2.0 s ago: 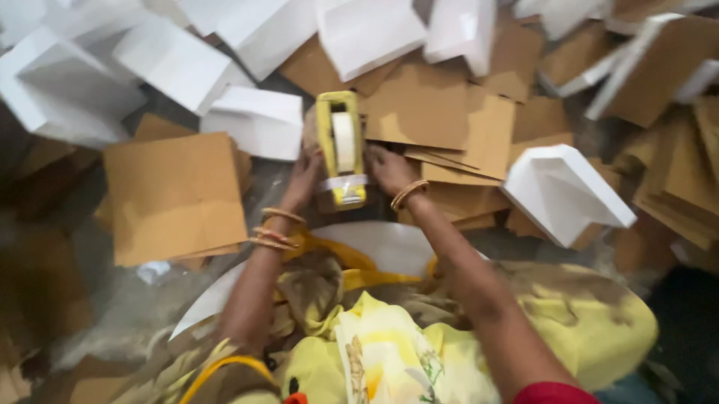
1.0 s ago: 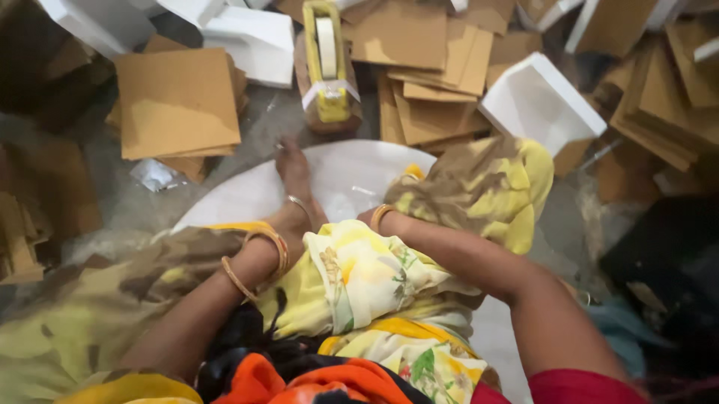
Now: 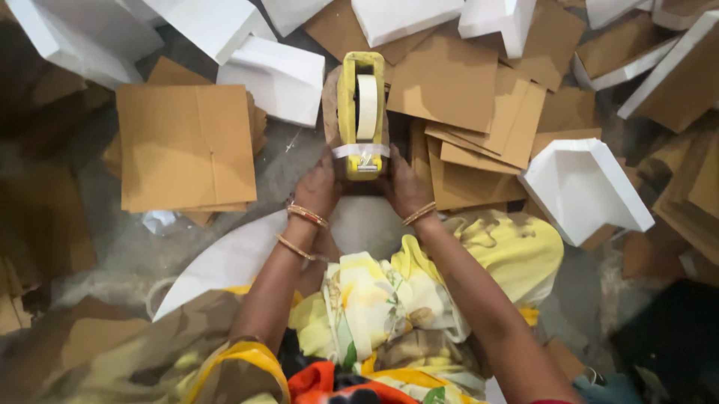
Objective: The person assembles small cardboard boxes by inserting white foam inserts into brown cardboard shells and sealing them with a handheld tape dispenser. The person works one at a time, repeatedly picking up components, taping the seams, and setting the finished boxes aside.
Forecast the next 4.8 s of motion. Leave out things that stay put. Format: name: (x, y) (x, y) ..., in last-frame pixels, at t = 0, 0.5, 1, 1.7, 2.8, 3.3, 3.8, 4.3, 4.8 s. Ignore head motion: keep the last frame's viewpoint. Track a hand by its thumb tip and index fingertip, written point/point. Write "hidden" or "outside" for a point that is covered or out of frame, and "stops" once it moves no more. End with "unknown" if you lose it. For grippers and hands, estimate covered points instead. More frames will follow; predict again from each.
yellow tape dispenser: (361, 118) (358, 43) (359, 19) (358, 19) (354, 28) stops
stack of brown cardboard sheets: (187, 148) (187, 148) (187, 148) (187, 148) (204, 148) (215, 154) (260, 120) (360, 131) (379, 130)
left hand: (335, 177)/(324, 144) (329, 112)/(321, 90) (335, 94)/(321, 67) (321, 78)/(318, 55) (156, 149)/(134, 154) (170, 150)/(162, 168) (201, 150)/(198, 126) (331, 179)/(314, 121) (346, 178)/(338, 139)
right hand: (379, 177)/(393, 140) (375, 115)/(386, 84) (368, 93)/(381, 65) (368, 89)/(383, 72) (262, 153)/(276, 156) (262, 152)/(257, 151) (337, 136)/(328, 107) (397, 171)/(412, 107) (414, 164)/(420, 128)

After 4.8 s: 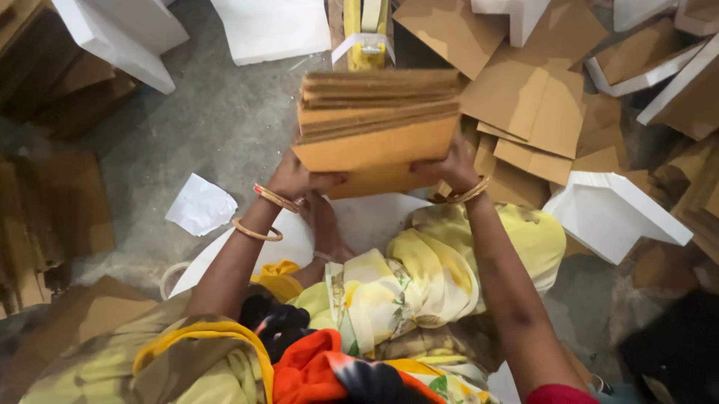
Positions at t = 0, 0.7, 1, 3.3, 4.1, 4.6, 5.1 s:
stack of brown cardboard sheets: (377, 129) (378, 145) (381, 140) (379, 130) stops
white L-shaped foam insert: outside outside outside outside (377, 103) (213, 126) (356, 201)
left hand: (341, 178)/(334, 137) (342, 154)/(333, 127) (338, 187)/(328, 118) outside (343, 77)/(322, 43) (269, 129)/(252, 71) (353, 186)/(363, 124)
right hand: (416, 166)/(422, 128) (428, 137)/(414, 129) (415, 173)/(434, 121) (509, 293)/(531, 294) (540, 270)/(553, 245) (373, 365)/(324, 335) (458, 375)/(467, 363)

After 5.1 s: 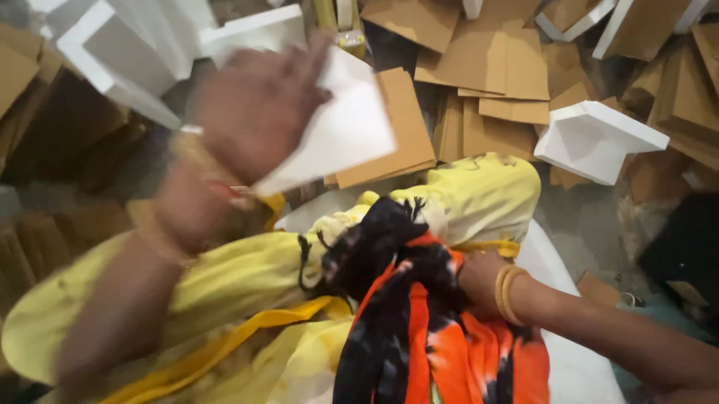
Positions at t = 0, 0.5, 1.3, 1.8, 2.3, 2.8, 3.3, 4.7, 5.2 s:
yellow tape dispenser: (343, 20) (343, 20) (330, 7) (330, 6) (332, 37) stops
stack of brown cardboard sheets: (399, 129) (399, 129) (399, 129) (399, 129) (399, 129) (334, 78) (347, 90) stops
white L-shaped foam insert: (337, 123) (382, 154) (361, 160) (361, 160) (361, 160) (352, 146) (354, 147) (363, 157) (364, 170)
creased brown cardboard sheet: (397, 129) (397, 129) (397, 129) (397, 129) (397, 129) (328, 78) (335, 92) (335, 92) (336, 109)
left hand: (329, 97)/(324, 36) (351, 155)/(346, 115) (321, 75)/(312, 77) (325, 62)/(318, 62) (284, 100)/(280, 98) (295, 125)/(308, 140) (279, 76)/(279, 75) (338, 144)/(340, 131) (321, 164)/(331, 148)
right hand: (472, 299)/(478, 287) (448, 103)/(430, 108) (368, 66)/(369, 60) (368, 38)/(366, 32) (421, 85)/(417, 82) (391, 110)/(387, 125) (418, 58)/(413, 62) (463, 99)/(465, 89) (370, 103)/(354, 55)

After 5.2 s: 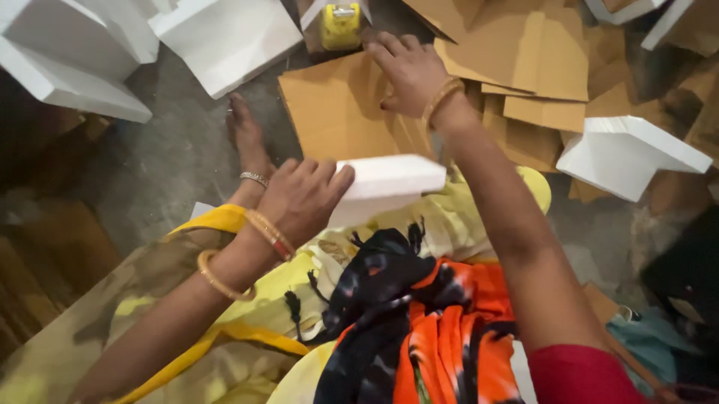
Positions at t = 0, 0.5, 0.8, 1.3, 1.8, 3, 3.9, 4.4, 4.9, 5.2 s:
white L-shaped foam insert: (376, 189) (382, 155) (374, 158) (379, 143) (386, 140) (400, 101) (338, 89) stops
creased brown cardboard sheet: (346, 112) (348, 97) (368, 123) (384, 105) (387, 100) hidden (336, 47) stops
flat brown cardboard sheet: (500, 47) (500, 47) (500, 47) (500, 47) (513, 39) (390, 178) (371, 165) (356, 151) (356, 151) (342, 146)
left hand: (328, 193)/(340, 175) (343, 151)/(348, 126) (354, 154)/(349, 113) (357, 137)/(354, 110) (372, 131)/(361, 106) (376, 118)/(369, 97) (266, 99)/(247, 62) (152, 150)/(130, 118) (204, 195)/(203, 159) (195, 143)/(197, 129)
right hand: (387, 104)/(371, 44) (388, 97)/(392, 77) (395, 149)/(407, 119) (404, 143)/(431, 95) (473, 75)/(482, 58) (438, 154)/(438, 126) (410, 158)/(420, 122) (395, 144)/(401, 99) (395, 145)/(401, 96) (383, 138)/(386, 98)

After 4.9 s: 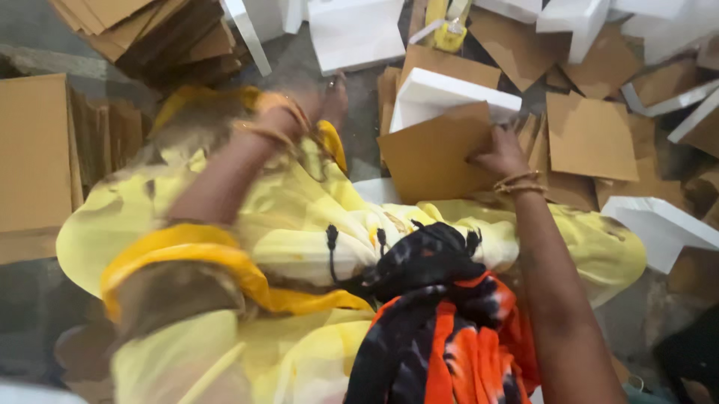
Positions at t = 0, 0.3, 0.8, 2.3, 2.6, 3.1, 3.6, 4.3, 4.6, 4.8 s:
white L-shaped foam insert: (447, 97) (447, 97) (447, 97) (447, 97) (457, 103) (454, 122) (460, 126) (460, 128) (454, 127) (450, 128)
white L-shaped foam insert: (356, 34) (356, 34) (370, 9) (369, 18) stops
creased brown cardboard sheet: (449, 65) (449, 65) (449, 65) (449, 65) (449, 65) (449, 65) (461, 85) (470, 103) (463, 104) (459, 105)
flat brown cardboard sheet: (438, 154) (427, 147) (430, 148) (425, 169) (472, 171) (549, 143) (529, 136) stops
left hand: (308, 140)/(316, 114) (317, 100)/(321, 91) (342, 17)/outside (445, 117)/(463, 75) (436, 98)/(445, 86) (436, 106)/(449, 88) (437, 106)/(460, 79) (457, 105)/(454, 80) (449, 101)/(442, 87) (441, 105)/(438, 91)
right hand: (468, 162)/(485, 126) (458, 154)/(472, 124) (459, 149)/(470, 125) (467, 173)/(484, 149) (526, 173)/(531, 157) (587, 162)/(615, 160) (498, 73)/(498, 73) (493, 132)/(498, 117) (499, 125)/(499, 111) (499, 124)/(497, 113)

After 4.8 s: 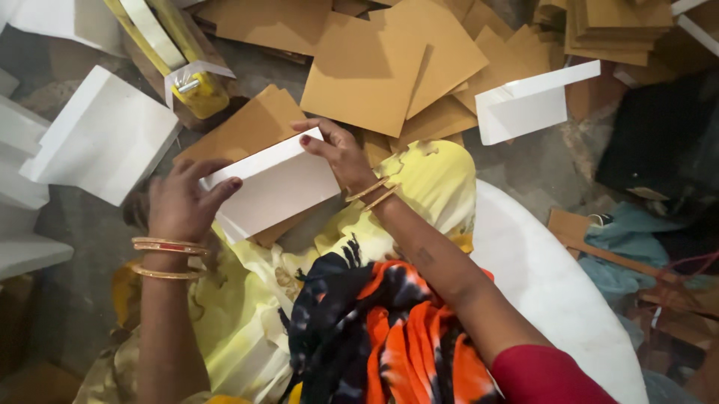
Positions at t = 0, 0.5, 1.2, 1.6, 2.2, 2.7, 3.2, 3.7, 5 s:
white L-shaped foam insert: (272, 184) (284, 183) (289, 180) (277, 187) (270, 196) (270, 199) (271, 198) (272, 199) (279, 196)
white L-shaped foam insert: (528, 103) (528, 103) (528, 103) (528, 103) (553, 116) (555, 131) stops
creased brown cardboard sheet: (258, 153) (269, 148) (282, 142) (260, 155) (260, 160) (259, 163) (261, 162) (261, 163) (268, 161)
flat brown cardboard sheet: (362, 74) (362, 74) (362, 74) (362, 74) (362, 74) (325, 72) (324, 53) (232, 48) (232, 48)
bunch of brown cardboard sheets: (444, 50) (444, 50) (444, 50) (444, 50) (444, 50) (397, 40) (431, 31) (313, 37) (313, 37)
square brown cardboard sheet: hidden hidden hidden hidden (386, 118) (386, 118) (386, 118) (386, 118) (374, 98)
left hand: (237, 185)/(224, 169) (270, 181)/(241, 160) (279, 176)/(258, 159) (265, 189)/(239, 177) (252, 195)/(224, 182) (253, 197)/(225, 185) (254, 197)/(226, 183) (253, 197)/(224, 185) (260, 193)/(233, 179)
right hand: (306, 142)/(296, 130) (302, 144)/(295, 131) (309, 160)/(304, 145) (429, 82)/(448, 69) (481, 95)/(481, 109) (368, 75)/(373, 74) (400, 51)/(404, 55) (390, 65)/(413, 36) (420, 85)/(415, 61)

